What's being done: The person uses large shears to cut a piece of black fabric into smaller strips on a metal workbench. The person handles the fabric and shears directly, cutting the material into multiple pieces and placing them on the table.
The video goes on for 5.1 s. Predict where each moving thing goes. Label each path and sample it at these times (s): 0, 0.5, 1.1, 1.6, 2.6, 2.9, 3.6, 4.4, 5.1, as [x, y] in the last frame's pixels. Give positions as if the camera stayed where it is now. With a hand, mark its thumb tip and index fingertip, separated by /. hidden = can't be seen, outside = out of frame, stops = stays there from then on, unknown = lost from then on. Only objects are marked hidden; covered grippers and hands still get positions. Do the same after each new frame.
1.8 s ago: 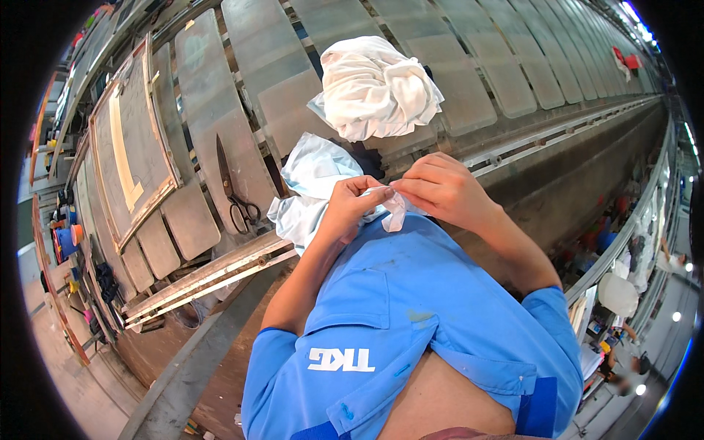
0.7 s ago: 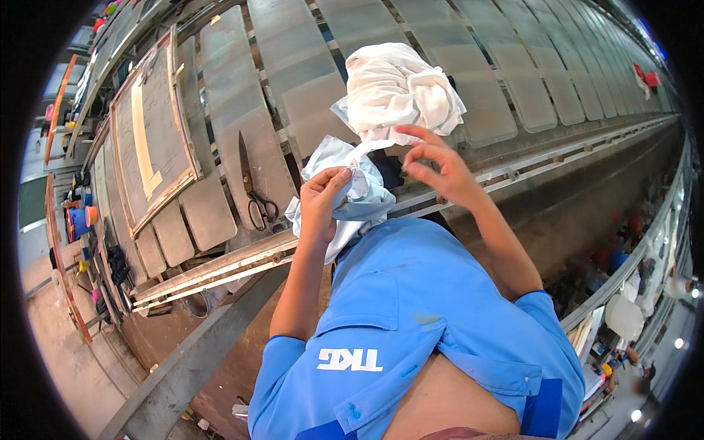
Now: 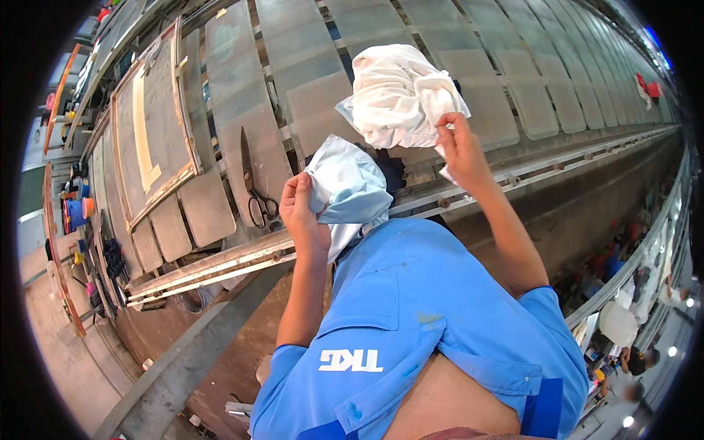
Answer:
large light blue cloth: [345, 189] [340, 195] [280, 169] [194, 285] [312, 237] [390, 243] [361, 193] [455, 172] [513, 161]
small white fabric scrap: [448, 172] [391, 144] [325, 119] [325, 119] [325, 119] [325, 119] [325, 119] [325, 119] hidden
cream white cloth: [400, 90] [400, 90] [400, 90] [391, 93] [299, 138] [361, 201] [343, 158] hidden hidden
large white cloth bundle: hidden hidden hidden hidden [425, 131] [405, 101] [521, 84] [279, 164] [499, 163]
left hand: [305, 175]/[309, 177] [290, 229]/[298, 229] [249, 205]/[233, 173] [179, 265]/[168, 237] [338, 183]/[323, 142] [366, 234]/[361, 210] [330, 201]/[354, 183] [336, 115]/[353, 114] [485, 144]/[477, 150]
right hand: [433, 136]/[434, 133] [320, 108]/[320, 69] [249, 171]/[245, 135] [398, 96]/[401, 67] [317, 59]/[283, 69] [384, 73]/[414, 53] [546, 94]/[539, 70] [366, 139]/[354, 128] [535, 221]/[531, 209]

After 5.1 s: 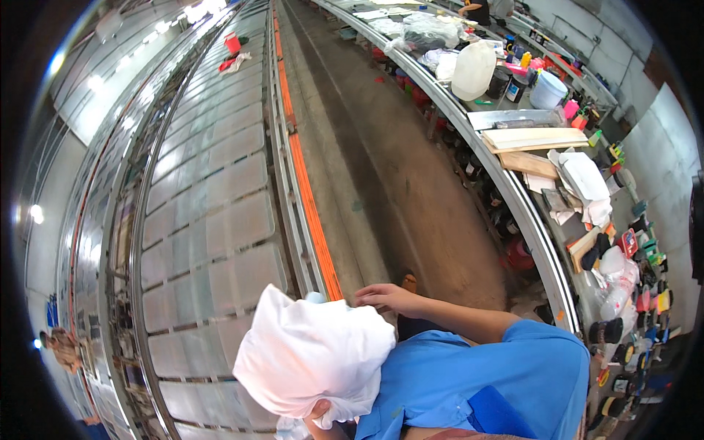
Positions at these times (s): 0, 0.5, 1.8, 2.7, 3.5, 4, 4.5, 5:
large light blue cloth: [316, 298] [366, 203] [373, 65] [401, 44] [435, 85] [435, 85] [435, 85] hidden
large white cloth bundle: [313, 352] [337, 235] [353, 74] [374, 42] [450, 87] [450, 87] [450, 87] hidden
left hand: [298, 375]/[308, 360] [311, 248]/[321, 247] [342, 70]/[347, 78] [358, 38]/[361, 44] [416, 70]/[417, 73] [443, 52]/[447, 51] [443, 76]/[454, 77] [396, 121]/[399, 133]
right hand: [365, 301]/[356, 299] [407, 185]/[402, 188] [428, 77]/[434, 71] [431, 74]/[431, 74] [372, 153]/[372, 156] [355, 118]/[354, 120] [331, 124]/[331, 126] [335, 173]/[335, 177]

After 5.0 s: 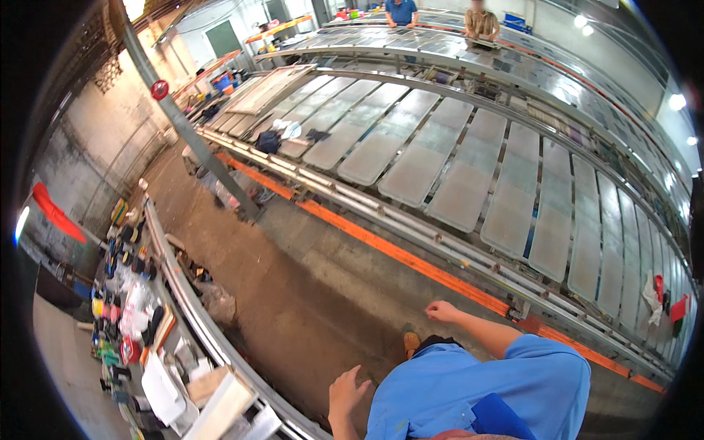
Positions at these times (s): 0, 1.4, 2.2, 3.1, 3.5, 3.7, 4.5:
small light blue fabric scrap: [293, 130] [293, 130] [293, 130] [301, 134] [279, 118] [242, 129] [194, 190]
crumpled dark fabric scrap: [317, 135] [317, 135] [246, 178] [244, 197] [230, 188] [233, 170] [214, 210]
small square dark fabric scrap: hidden [336, 144] [322, 139] [243, 194] [224, 176] [220, 155] hidden
left hand: [370, 382]/[357, 367] [255, 224]/[253, 217] [246, 168]/[250, 170] [243, 186]/[248, 187] [225, 170]/[229, 173] [218, 151]/[222, 152] [194, 186]/[200, 187]
right hand: [426, 314]/[425, 314] [337, 146]/[339, 141] [319, 142]/[324, 140] [299, 141]/[304, 140] [269, 101]/[272, 110] [235, 117]/[236, 125] [198, 192]/[192, 190]

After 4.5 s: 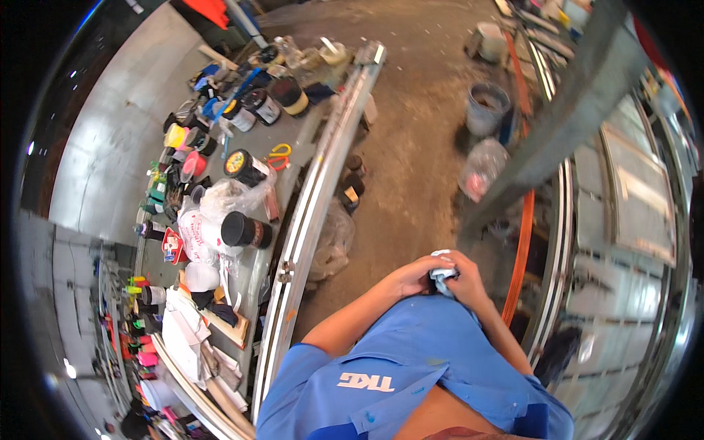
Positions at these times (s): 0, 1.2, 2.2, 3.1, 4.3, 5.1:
large black fabric piece: [559, 352] hidden [559, 352] [544, 365] [551, 428] [580, 407]
left hand: [451, 259]/[456, 260] [221, 79]/[206, 84] [499, 245]/[503, 246] [555, 335]/[561, 337] [487, 247]/[479, 246] [562, 254]/[558, 249]
right hand: [443, 275]/[441, 254] [475, 221]/[477, 221] [543, 368]/[550, 370] [529, 401]/[525, 397] [563, 419]/[560, 405] [579, 413]/[582, 396]

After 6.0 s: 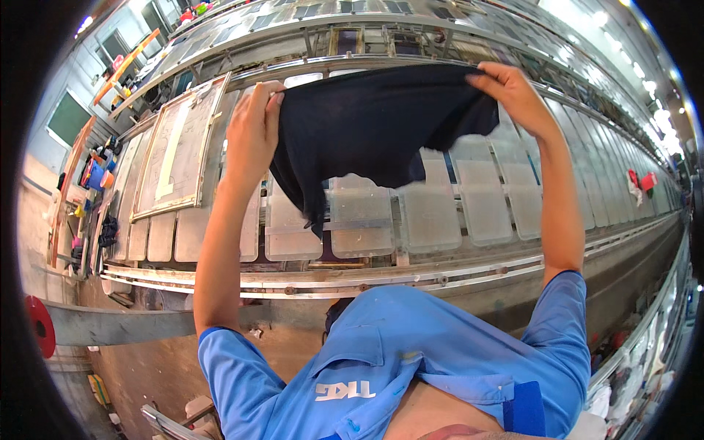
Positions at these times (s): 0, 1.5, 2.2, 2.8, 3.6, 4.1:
large black fabric piece: [374, 123] [460, 221] [377, 121] [356, 231] [334, 226] [328, 189]
left hand: [277, 94]/[280, 87] [323, 285]/[336, 266] [169, 120]/[166, 116] [272, 244]/[270, 231] [322, 250]/[323, 252] [226, 256]/[219, 254]
right hand: [470, 81]/[465, 77] [635, 118]/[633, 106] [577, 122]/[574, 115] [470, 269]/[466, 262] [495, 253]/[498, 258] [485, 154]/[482, 155]

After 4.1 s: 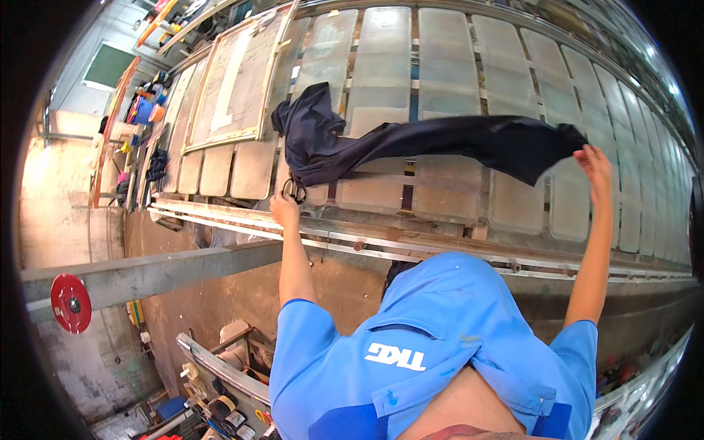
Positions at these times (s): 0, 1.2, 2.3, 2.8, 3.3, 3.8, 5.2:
large black fabric piece: [412, 137] [417, 130] [482, 157] [447, 156] [438, 172] [411, 132] [409, 137]
large metal shears: [294, 181] [415, 212] [426, 227] [426, 227] [426, 227] [426, 227] [529, 231]
left hand: [287, 194]/[280, 191] [396, 243]/[386, 223] [443, 163]/[445, 132] [402, 151]/[398, 133] [397, 176]/[394, 163] [383, 146]/[376, 121] [469, 161]/[465, 117]
right hand: [586, 148]/[581, 147] [530, 183]/[521, 168] [618, 177]/[618, 161] [562, 170]/[573, 165] [506, 205]/[506, 203] [422, 244]/[423, 242] [512, 246]/[516, 226]

